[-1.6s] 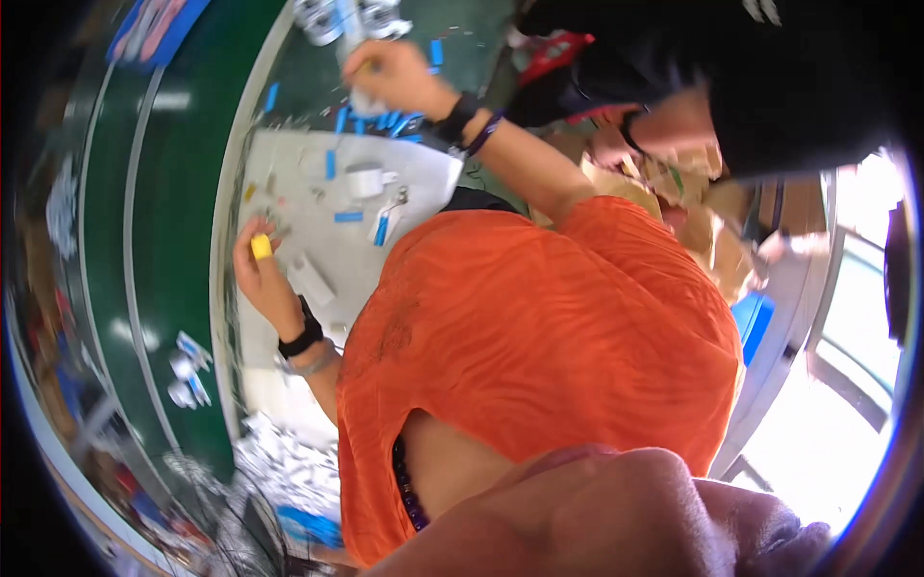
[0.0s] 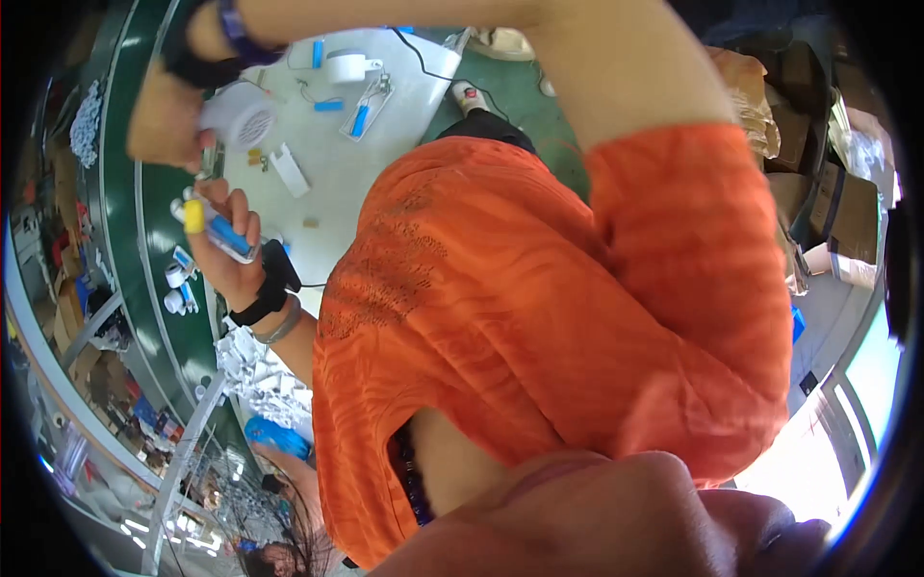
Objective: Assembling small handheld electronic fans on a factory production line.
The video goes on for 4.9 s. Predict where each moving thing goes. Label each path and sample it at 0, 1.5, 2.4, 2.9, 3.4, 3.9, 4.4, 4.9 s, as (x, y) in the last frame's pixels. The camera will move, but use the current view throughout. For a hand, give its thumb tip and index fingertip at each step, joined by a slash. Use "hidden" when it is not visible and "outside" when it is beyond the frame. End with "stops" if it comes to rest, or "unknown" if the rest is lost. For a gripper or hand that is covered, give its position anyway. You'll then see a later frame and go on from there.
white handheld fan with blue battery: (231, 151) (232, 156) (223, 154) (229, 151) (176, 177) (158, 222) stops
white handheld fan with blue battery: hidden hidden hidden hidden outside outside (286, 28) (303, 119)
small flat brown pry tool: hidden (239, 156) hidden hidden hidden hidden hidden (286, 105)
left hand: (189, 209)/(205, 185) (245, 166)/(227, 133) (241, 158)/(230, 136) (229, 146)/(244, 134) (163, 198)/(171, 186) (194, 226)/(190, 222) (270, 94)/(227, 76) (291, 158)/(280, 136)
right hand: (194, 146)/(203, 129) (256, 137)/(232, 141) (253, 131)/(229, 138) (247, 129)/(232, 129) outside outside outside/(256, 4) (289, 97)/(286, 98)

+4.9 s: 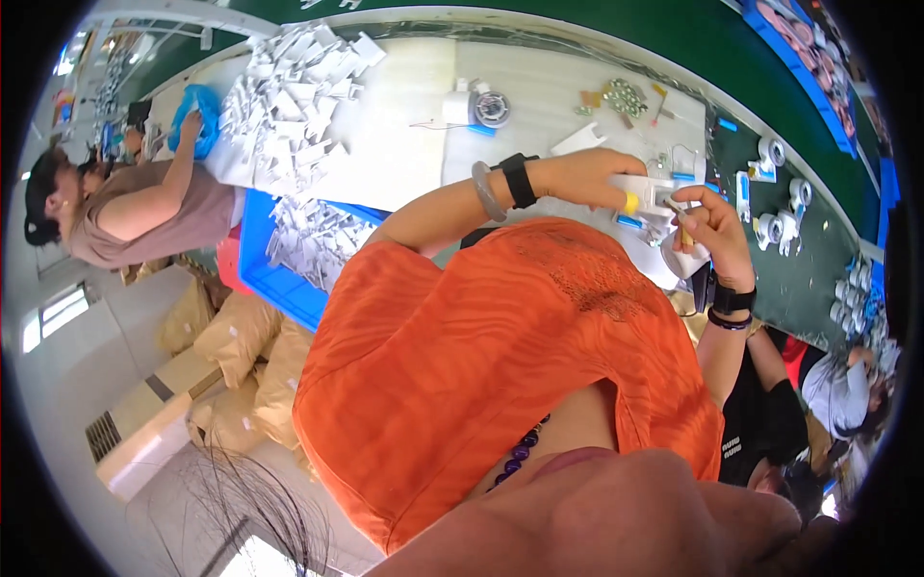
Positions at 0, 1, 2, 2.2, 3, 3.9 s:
white handheld fan with blue battery: (661, 224) (615, 204) (666, 182) (667, 185) (662, 192) (616, 89)
small flat brown pry tool: (673, 206) hidden (656, 178) (653, 182) (648, 180) hidden
left hand: (628, 208)/(640, 185) (646, 178)/(646, 169) (635, 180)/(656, 162) (632, 185)/(657, 158) (645, 195)/(658, 170) (588, 50)/(594, 62)
right hand: (684, 221)/(675, 200) (685, 185)/(692, 178) (657, 192)/(668, 181) (653, 195)/(665, 188) (653, 196)/(663, 189) (671, 166)/(681, 156)

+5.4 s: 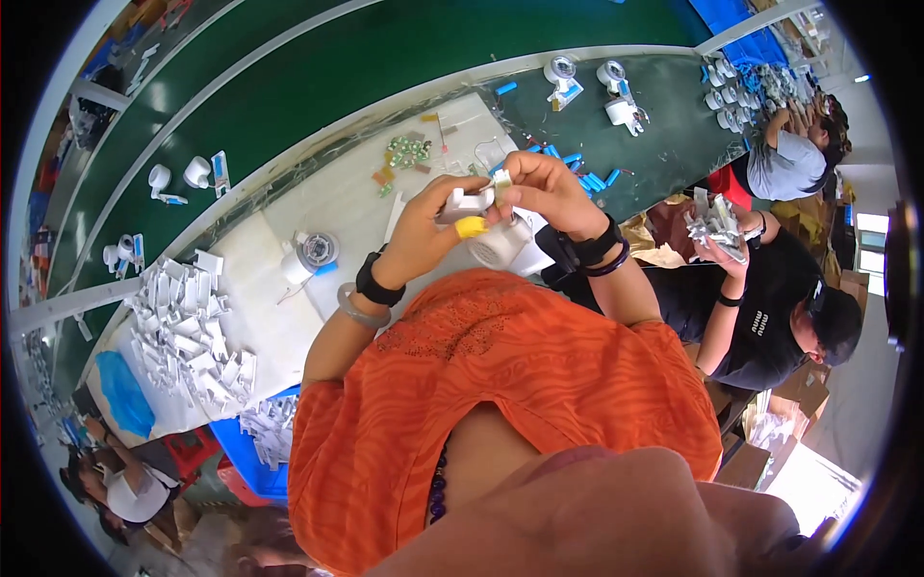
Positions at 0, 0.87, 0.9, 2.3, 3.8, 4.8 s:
white handheld fan with blue battery: (488, 225) (448, 220) (445, 217) (454, 222) (438, 214) (179, 177)
left hand: (481, 224)/(477, 171) (432, 200)/(451, 183) (431, 200)/(450, 182) (444, 232)/(459, 194) (419, 201)/(431, 195) (268, 179)/(265, 167)
right hand: (507, 193)/(504, 193) (476, 212)/(484, 205) (478, 209)/(483, 200) (473, 219)/(470, 211) (451, 207)/(448, 194) (568, 101)/(563, 94)

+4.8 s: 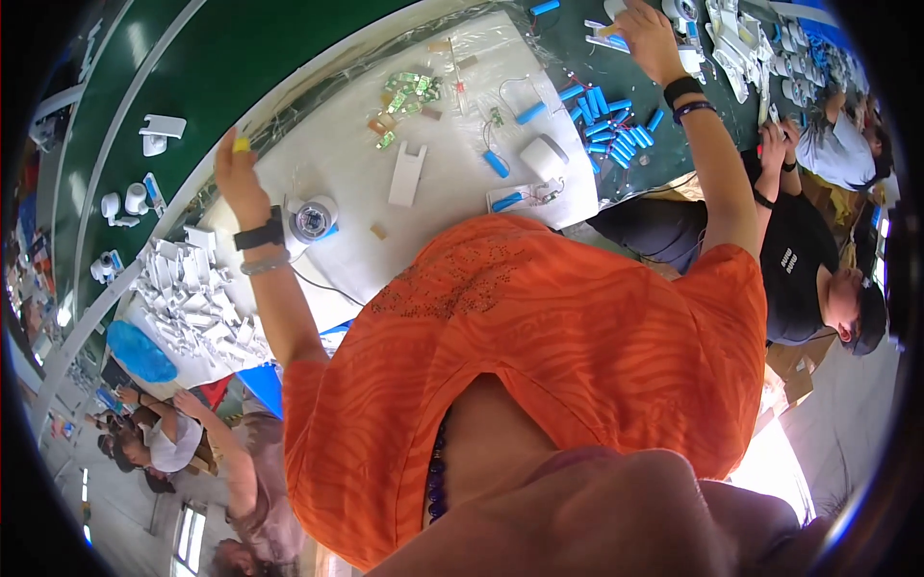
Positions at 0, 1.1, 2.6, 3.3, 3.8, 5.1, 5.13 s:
white handheld fan with blue battery: (614, 29) (484, 288) (455, 289) (449, 294) (386, 191) (134, 165) (134, 165)
white handheld fan with blue battery: (690, 61) (690, 61) (690, 61) (690, 61) (690, 61) (627, 112) (612, 130)
left hand: (241, 146)/(235, 130) (469, 244)/(472, 195) (466, 234)/(479, 184) (470, 230)/(479, 191) (333, 149)/(356, 139) (451, 149)/(436, 90) (483, 158)/(464, 88)
right hand: (623, 32)/(618, 21) (508, 247)/(513, 239) (498, 215)/(496, 216) (493, 221)/(490, 222) (521, 155)/(525, 127) (685, 83)/(669, 62) (665, 91)/(648, 68)

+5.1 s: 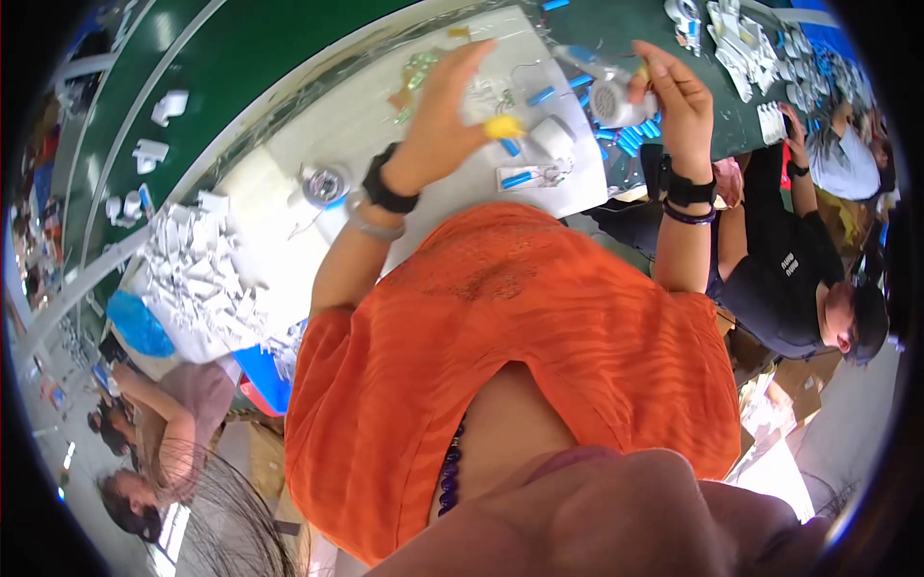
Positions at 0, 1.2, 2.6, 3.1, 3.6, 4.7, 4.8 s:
white handheld fan with blue battery: (609, 91) (524, 177) (508, 161) (510, 161) (501, 165) (184, 116) (173, 122)
small flat brown pry tool: hidden (524, 228) (496, 181) (498, 181) hidden hidden hidden
left hand: (492, 119)/(475, 53) (495, 224)/(515, 157) (476, 201)/(500, 151) (488, 201)/(502, 155) (478, 192)/(487, 160) (226, 148)/(218, 128) (234, 140)/(225, 126)
right hand: (657, 61)/(641, 43) (539, 231)/(524, 222) (514, 187)/(513, 183) (513, 191)/(513, 185) (500, 192)/(499, 188) (674, 44)/(672, 34) (672, 39)/(671, 30)

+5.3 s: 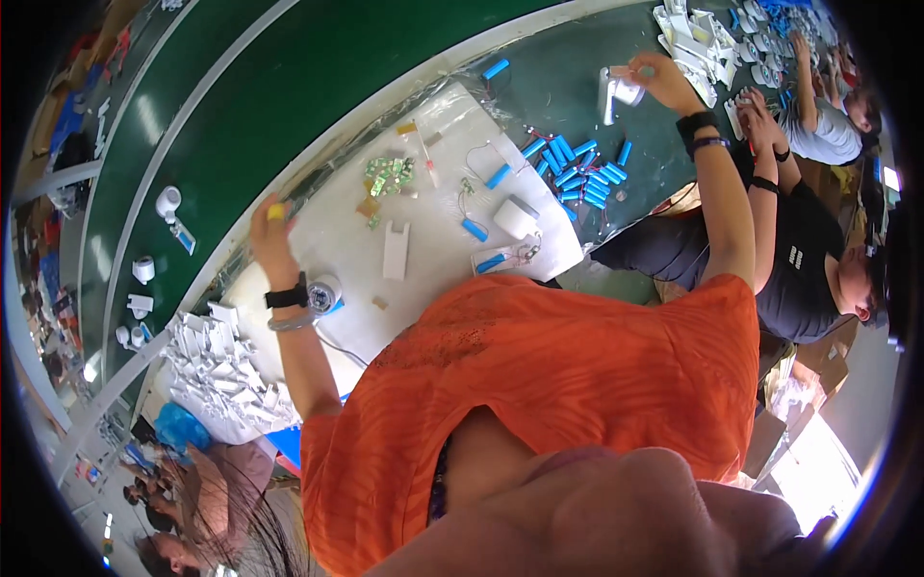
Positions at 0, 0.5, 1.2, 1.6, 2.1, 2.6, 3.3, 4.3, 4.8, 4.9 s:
white handheld fan with blue battery: (621, 91) (477, 284) (416, 376) (413, 380) (415, 388) (409, 399) (406, 427) (213, 189) (212, 207) (212, 207)
white fan with open handle and loose wires: (513, 231) (513, 231) (513, 231) (513, 231) (513, 231) (513, 231) (513, 231) (513, 231) (515, 209) (516, 204)
small flat brown pry tool: hidden (505, 190) (473, 260) (457, 295) (453, 291) (451, 291) hidden hidden hidden hidden
left hand: (278, 211)/(278, 194) (474, 239)/(460, 173) (423, 293)/(440, 266) (438, 303)/(448, 267) (444, 314)/(450, 276) (447, 312)/(447, 272) (449, 311)/(453, 278) (223, 182)/(213, 188) (379, 225)/(393, 207) (457, 256)/(469, 240)
right hand: (632, 75)/(631, 72) (525, 199)/(504, 218) (477, 291)/(484, 287) (475, 295)/(471, 292) (474, 293)/(468, 292) (471, 293)/(464, 296) (470, 302)/(465, 308) (542, 219)/(551, 195) (510, 226)/(532, 192) (509, 214)/(524, 204)

